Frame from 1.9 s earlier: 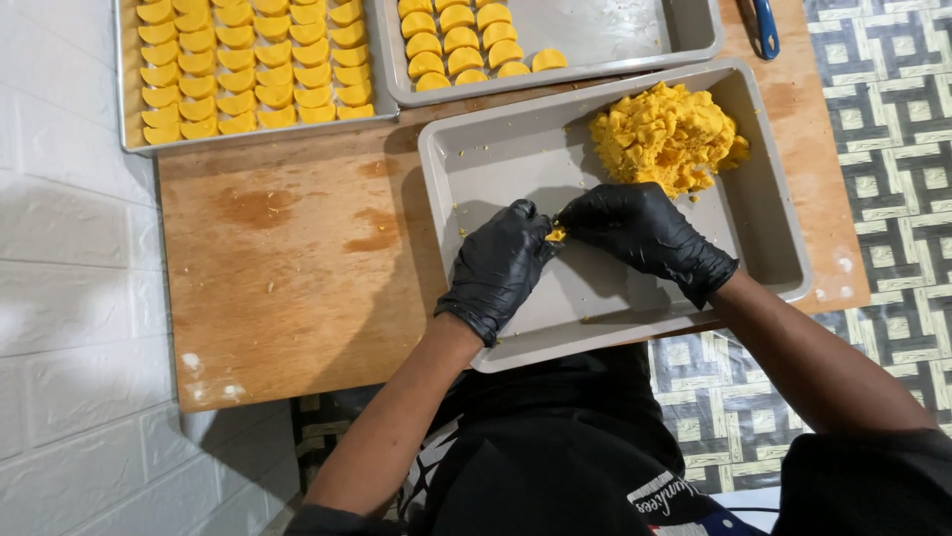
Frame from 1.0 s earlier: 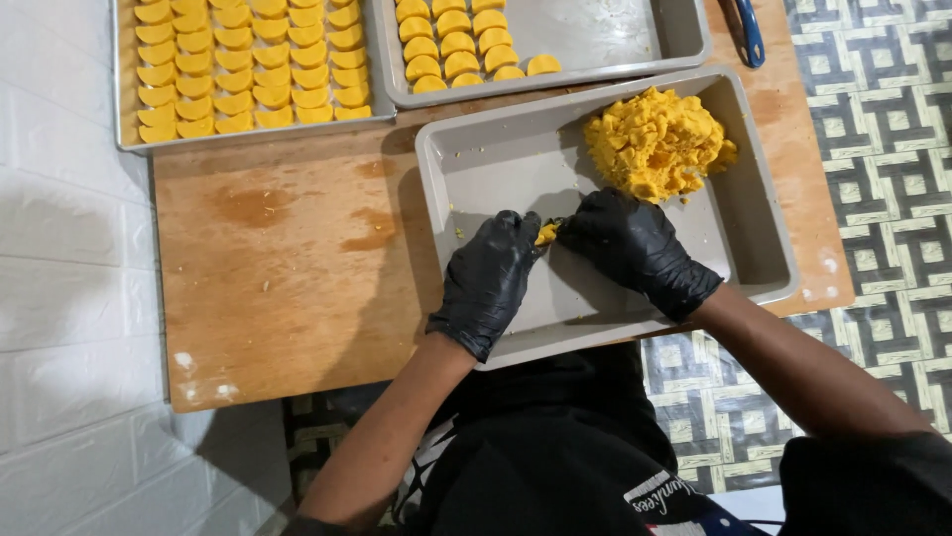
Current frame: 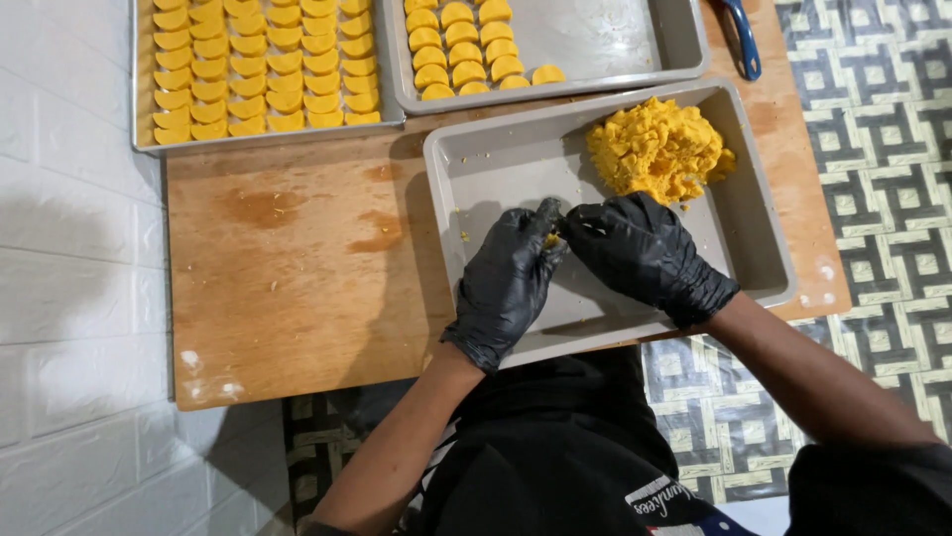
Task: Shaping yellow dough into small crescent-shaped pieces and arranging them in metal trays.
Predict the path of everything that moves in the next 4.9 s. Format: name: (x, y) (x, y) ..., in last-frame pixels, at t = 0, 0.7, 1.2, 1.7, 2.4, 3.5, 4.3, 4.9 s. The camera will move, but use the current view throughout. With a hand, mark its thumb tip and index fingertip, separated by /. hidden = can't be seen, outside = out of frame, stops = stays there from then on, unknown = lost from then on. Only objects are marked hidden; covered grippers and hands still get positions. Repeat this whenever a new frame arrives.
left hand: (564, 246)/(553, 204) (525, 217)/(532, 196) (541, 252)/(538, 231) (541, 253)/(532, 223) (537, 247)/(531, 228) (543, 254)/(541, 235) stops
right hand: (576, 228)/(571, 223) (576, 240)/(570, 212) (552, 246)/(552, 219) (558, 263)/(551, 228) (555, 261)/(547, 233) (565, 266)/(559, 232) (580, 254)/(568, 233) (562, 259)/(557, 224)

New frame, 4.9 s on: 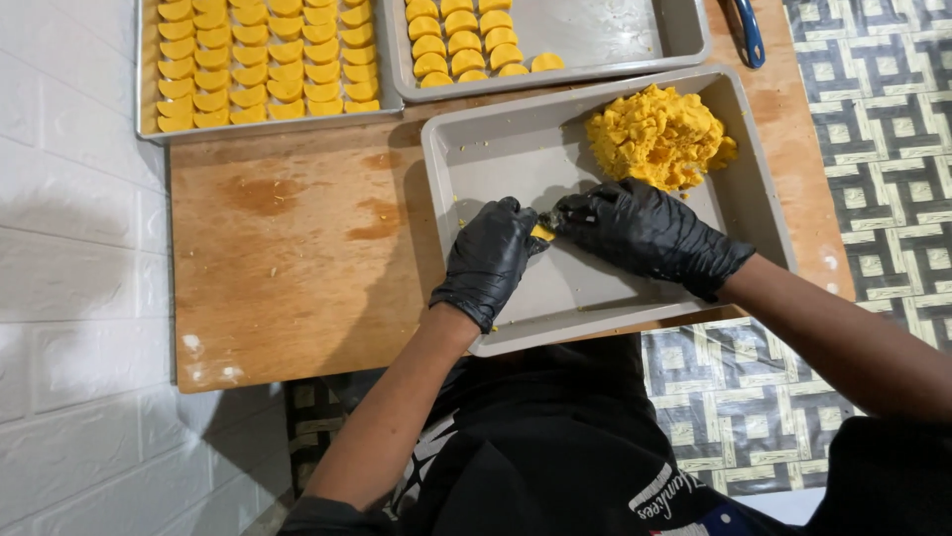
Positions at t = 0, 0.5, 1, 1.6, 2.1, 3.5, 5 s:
left hand: (539, 242)/(531, 224) (541, 274)/(522, 226) (557, 297)/(517, 243) (554, 261)/(518, 238) (534, 259)/(495, 197) (537, 244)/(541, 217) (541, 240)/(530, 218)
right hand: (556, 242)/(551, 207) (571, 248)/(553, 224) (550, 250)/(532, 196) (553, 246)/(552, 227) (559, 251)/(541, 209) (555, 240)/(554, 227) (564, 253)/(556, 219)

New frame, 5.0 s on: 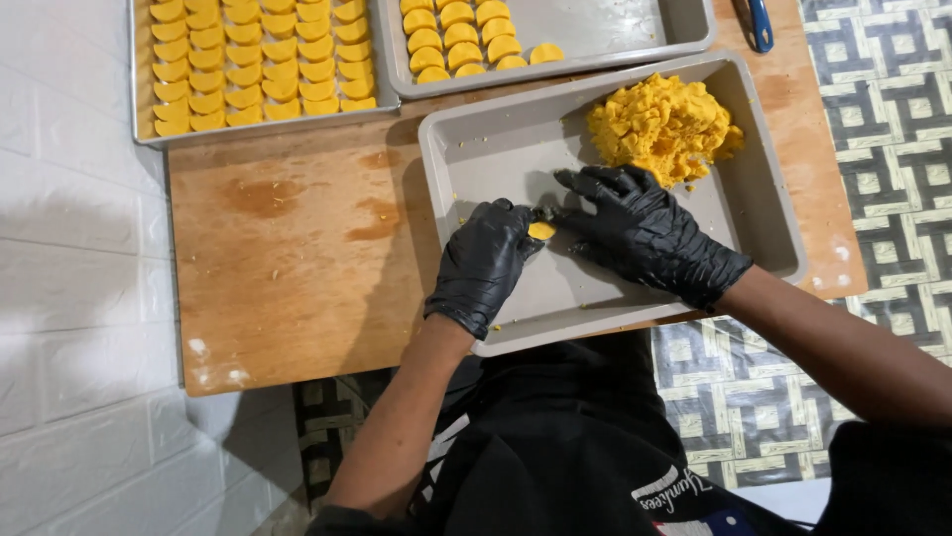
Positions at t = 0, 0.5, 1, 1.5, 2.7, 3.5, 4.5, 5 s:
left hand: (541, 236)/(530, 214) (537, 238)/(517, 192) (538, 239)/(525, 205) (535, 238)/(529, 218) (542, 226)/(529, 215) (535, 236)/(518, 221) (533, 226)/(523, 206) (533, 231)/(522, 216)
right hand: (565, 251)/(556, 216) (559, 263)/(544, 223) (560, 248)/(540, 196) (561, 235)/(552, 206) (558, 233)/(552, 220) (561, 230)/(553, 213) (556, 223)/(550, 207) (550, 226)/(547, 212)

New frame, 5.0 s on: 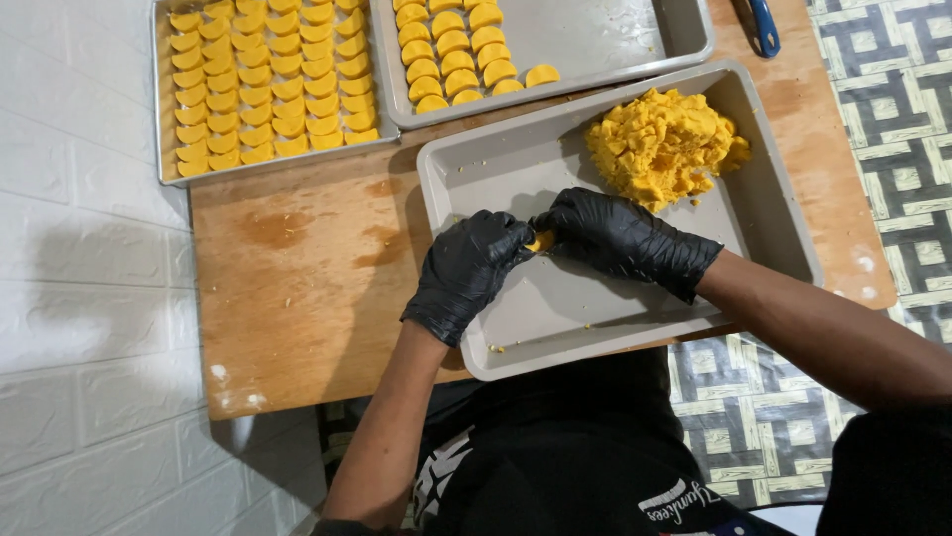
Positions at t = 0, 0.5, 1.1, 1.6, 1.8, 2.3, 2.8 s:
left hand: (531, 255)/(520, 240) (548, 245)/(528, 216) (536, 246)/(521, 223) (511, 249)/(538, 231) (501, 251)/(533, 236) (511, 240)/(529, 220) (523, 231)/(524, 224)
right hand: (547, 249)/(544, 235) (543, 248)/(545, 234) (546, 260)/(545, 222) (547, 256)/(540, 219) (555, 255)/(541, 223) (553, 255)/(543, 215) (560, 256)/(542, 207)

